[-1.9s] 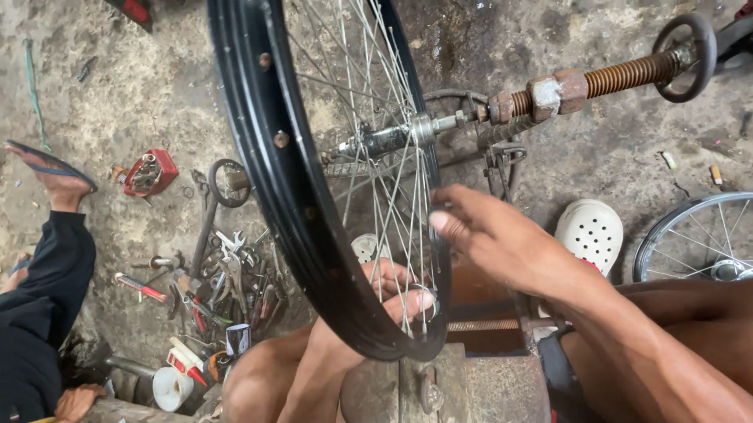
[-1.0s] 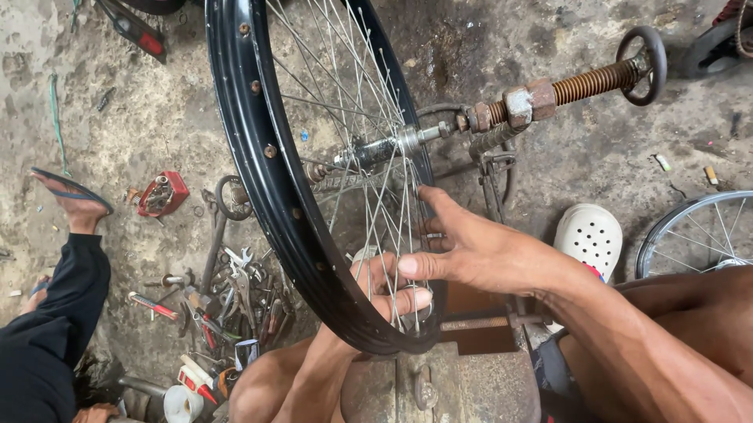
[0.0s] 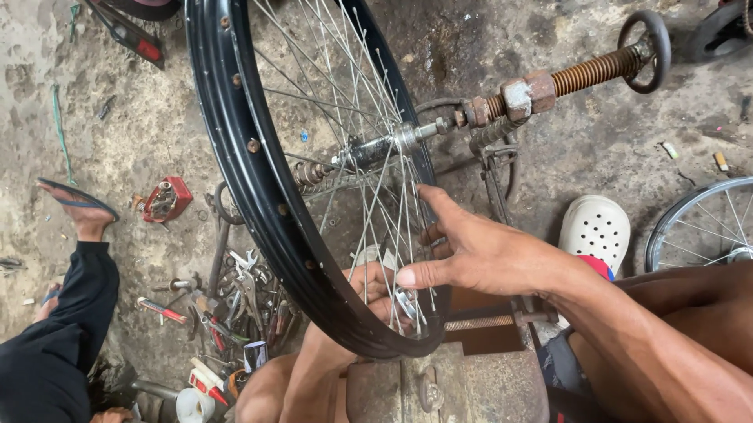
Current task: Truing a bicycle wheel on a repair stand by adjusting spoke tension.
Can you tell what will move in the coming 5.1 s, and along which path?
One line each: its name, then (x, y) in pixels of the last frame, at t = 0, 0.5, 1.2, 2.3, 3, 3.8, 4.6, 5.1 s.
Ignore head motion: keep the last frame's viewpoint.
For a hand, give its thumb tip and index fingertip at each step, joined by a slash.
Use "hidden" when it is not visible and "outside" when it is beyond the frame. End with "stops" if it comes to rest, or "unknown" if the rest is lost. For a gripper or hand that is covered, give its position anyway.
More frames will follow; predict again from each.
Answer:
black spoked bicycle wheel: (346, 153) (342, 156) (386, 151) (379, 159) (350, 156) (342, 156) stops
round silver spoke wrench: (406, 303) (415, 310) hidden hidden (420, 304) (361, 263) (352, 267) (347, 270)
left hand: (399, 300)/(398, 290) (407, 305)/(414, 285) (414, 301)/(420, 287) (419, 293)/(411, 294) (417, 297)/(408, 292) (348, 286)/(349, 272) (323, 292)/(313, 265) (330, 308)/(326, 283)
right hand: (394, 280)/(415, 185) (393, 280)/(410, 188) (419, 277)/(403, 219) (414, 281)/(395, 222) (401, 277)/(423, 189) (408, 282)/(426, 191) (427, 227)/(432, 178) (401, 288)/(418, 175)

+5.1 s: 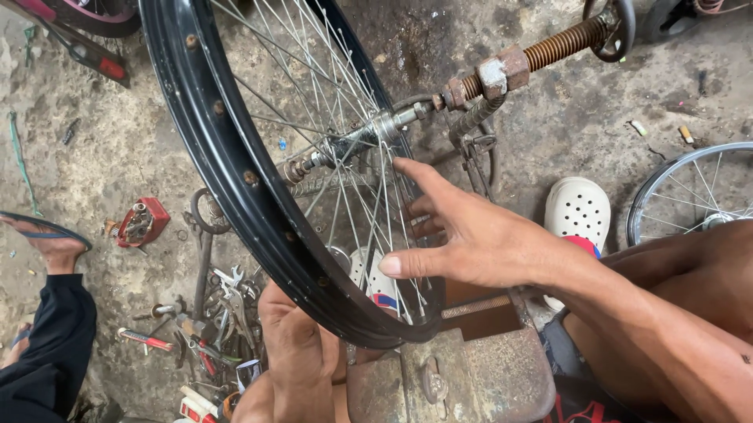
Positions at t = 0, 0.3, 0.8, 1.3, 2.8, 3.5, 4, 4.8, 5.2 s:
black spoked bicycle wheel: (320, 143) (319, 144) (315, 143) (312, 140) (325, 155) (361, 160) (366, 156) stops
round silver spoke wrench: (337, 260) (370, 289) (388, 302) (403, 301) hidden hidden (416, 293) (412, 309) (405, 296)
left hand: (321, 298)/(316, 274) (358, 297)/(355, 275) (380, 305)/(378, 289) (392, 304)/(388, 290) (396, 309)/(402, 282) (415, 289)/(418, 286) (416, 284)/(416, 287) (409, 294)/(400, 301) (404, 296)/(405, 294)
right hand: (391, 268)/(401, 160) (384, 273)/(396, 158) (396, 281)/(399, 162) (400, 282)/(402, 167) (391, 280)/(393, 166) (414, 286)/(393, 224) (415, 278)/(420, 253) (423, 277)/(413, 240) (413, 277)/(402, 235)

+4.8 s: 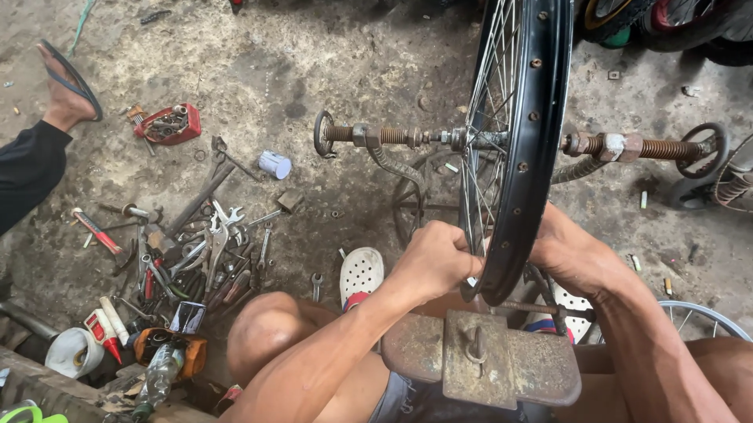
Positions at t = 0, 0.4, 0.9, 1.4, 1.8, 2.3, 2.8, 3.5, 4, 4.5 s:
black spoked bicycle wheel: (513, 141) (513, 138) (519, 137) (515, 137) (500, 138) (472, 130) (468, 126) (507, 138) (507, 136) (490, 135)
round silver spoke wrench: (472, 280) (473, 266) (477, 269) (478, 271) (479, 273) (480, 275) (471, 284) (453, 248) (440, 222) (447, 230)
left hand: (479, 264)/(461, 271) (474, 265)/(472, 265) (468, 266)/(476, 262) (477, 267)/(479, 264) (471, 267)/(475, 268) (479, 252)/(470, 254) (482, 272)/(470, 264) (482, 265)/(472, 270) (432, 221)/(431, 222) (439, 230)/(436, 229)
right hand: (499, 255)/(495, 228) (496, 249)/(493, 217) (508, 248)/(499, 229) (498, 251)/(492, 209) (496, 252)/(492, 178) (487, 240)/(501, 174) (490, 244)/(502, 181) (495, 251)/(489, 180) (497, 247)/(484, 201) (491, 242)/(507, 191)

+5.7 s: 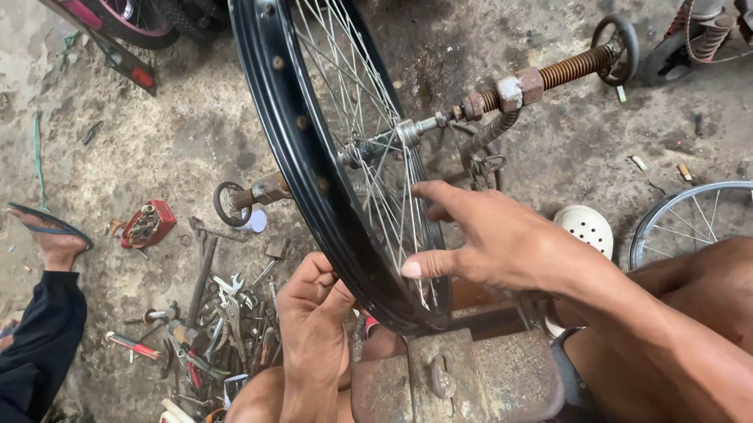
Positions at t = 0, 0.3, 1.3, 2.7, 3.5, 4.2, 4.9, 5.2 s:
black spoked bicycle wheel: (351, 147) (349, 147) (346, 149) (379, 152) (406, 144) (402, 148) (400, 176) (419, 145)
left hand: (354, 272)/(356, 265) (349, 273)/(349, 268) (399, 304)/(404, 307) (421, 295)/(424, 285) (421, 297)/(405, 301) (400, 287)/(403, 276) (402, 302)/(391, 273) (395, 301)/(388, 276)
right hand: (407, 272)/(412, 184) (418, 276)/(421, 200) (404, 276)/(418, 192) (423, 278)/(403, 236) (429, 266)/(436, 248) (442, 288)/(446, 284) (450, 308)/(434, 292) (484, 283)/(470, 259)

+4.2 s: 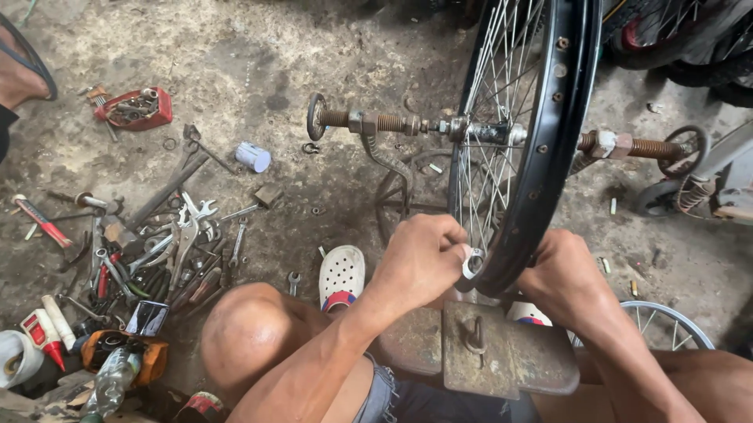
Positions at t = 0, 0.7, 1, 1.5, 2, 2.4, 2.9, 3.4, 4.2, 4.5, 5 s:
black spoked bicycle wheel: (520, 135) (504, 157) (507, 148) (519, 139) (510, 140) (506, 141) (505, 138) (514, 138) stops
left hand: (464, 248)/(464, 242) (461, 261)/(464, 231) (458, 257)/(462, 232) (449, 280)/(444, 281) (462, 274)/(457, 276) (472, 266)/(461, 265) (469, 255)/(461, 257) (467, 259)/(455, 254) (460, 259)/(459, 247) (467, 260)/(465, 239) (470, 253)/(466, 238)
right hand: (490, 267)/(491, 267) (489, 287)/(474, 271) (505, 285)/(496, 263) (502, 268)/(484, 254) (480, 277)/(477, 260) (467, 273)/(471, 268) (483, 284)/(472, 280) (490, 276)/(482, 272) (478, 260)/(492, 261) (490, 280)/(476, 268) (473, 271)/(470, 261)

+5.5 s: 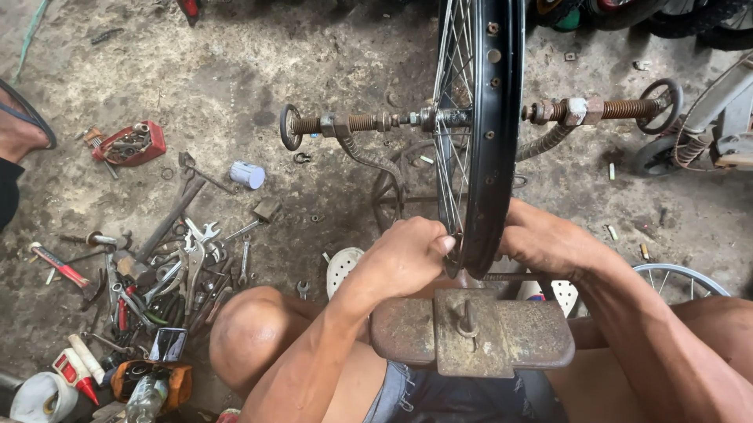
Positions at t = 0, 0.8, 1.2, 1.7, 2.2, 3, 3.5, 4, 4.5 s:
black spoked bicycle wheel: (480, 118) (470, 119) (467, 119) (460, 118) (460, 118) (462, 116) stops
left hand: (452, 241)/(439, 260) (450, 246)/(447, 252) (451, 244)/(458, 236) (450, 240)/(450, 242) (448, 250)/(464, 236) (474, 236)/(471, 242) (467, 244)/(456, 245) (460, 245)/(453, 244) (446, 244)/(449, 243)
right hand: (480, 246)/(468, 237) (466, 242)/(465, 226) (462, 244)/(465, 226) (473, 221)/(475, 211) (486, 173)/(458, 159) (486, 187)/(464, 171) stops

